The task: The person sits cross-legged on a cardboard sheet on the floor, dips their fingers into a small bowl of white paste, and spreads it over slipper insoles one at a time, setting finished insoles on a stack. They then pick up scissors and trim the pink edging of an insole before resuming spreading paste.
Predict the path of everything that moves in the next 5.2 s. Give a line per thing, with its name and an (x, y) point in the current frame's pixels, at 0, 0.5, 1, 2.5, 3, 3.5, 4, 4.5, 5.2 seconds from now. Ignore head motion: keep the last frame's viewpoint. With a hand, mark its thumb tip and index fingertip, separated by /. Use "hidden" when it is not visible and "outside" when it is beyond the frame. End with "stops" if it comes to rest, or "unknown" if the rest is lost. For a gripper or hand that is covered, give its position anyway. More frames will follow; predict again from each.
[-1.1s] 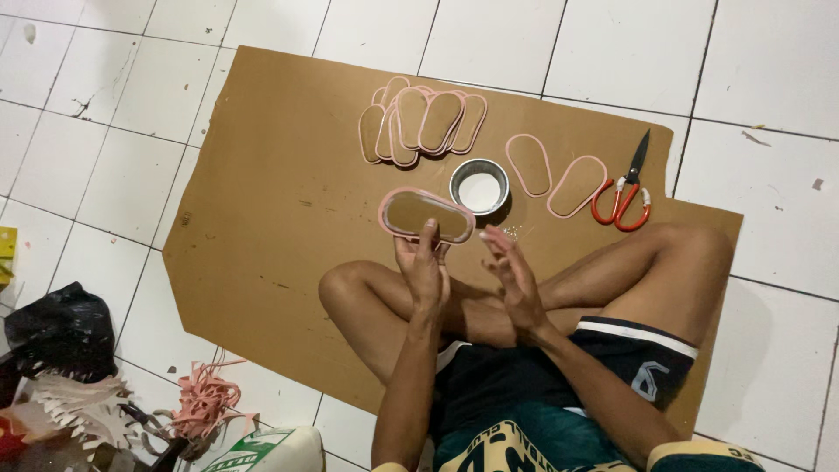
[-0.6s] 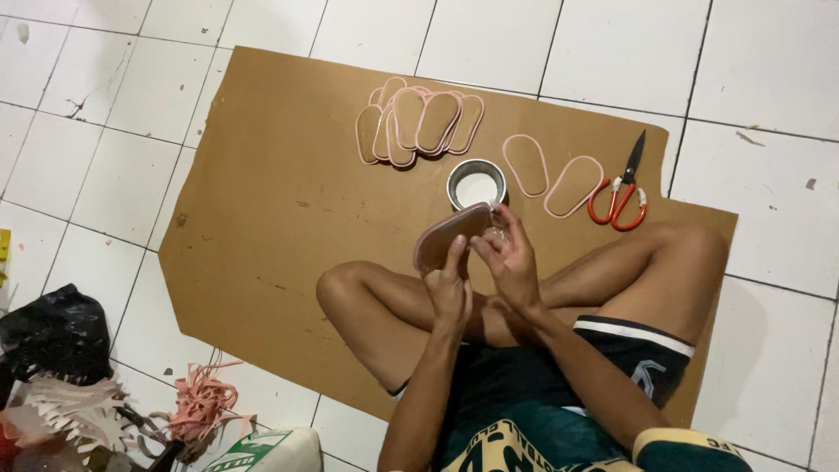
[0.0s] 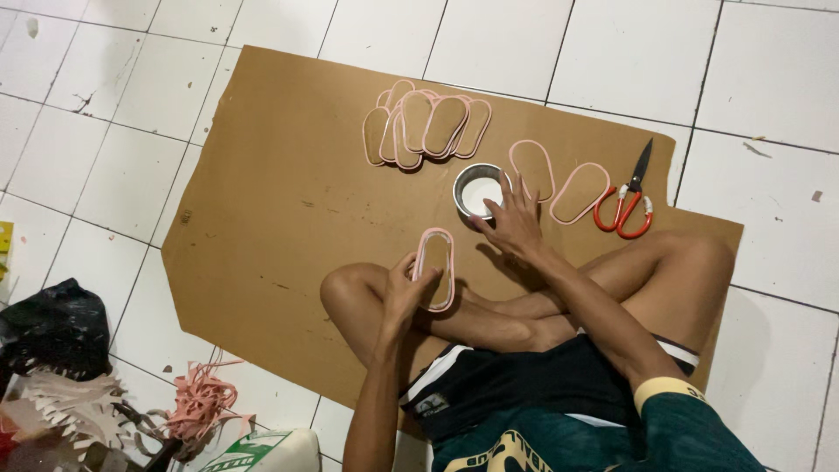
brown insole with pink edging: (435, 269) (444, 260) (452, 256) (451, 236) (458, 268) (456, 247) (417, 120) stops
brown insole with pink edging: (579, 193) (579, 193) (579, 193) (579, 193) (579, 193) (579, 193) (578, 197) (566, 196) (538, 203)
left hand: (439, 269)/(433, 255) (445, 256)/(442, 239) (453, 251)/(450, 234) (440, 238)/(423, 222) (458, 265)/(460, 252) (448, 239)/(449, 231) (410, 132)/(380, 134) (453, 233)/(454, 217) (477, 248)/(479, 240)
right hand: (468, 220)/(485, 198) (493, 222)/(507, 217) (517, 232)/(482, 214) (480, 246)/(500, 200) (479, 259)/(476, 229) (476, 268)/(480, 230) (551, 213)/(595, 188) (554, 214)/(612, 174) (548, 200)/(605, 165)

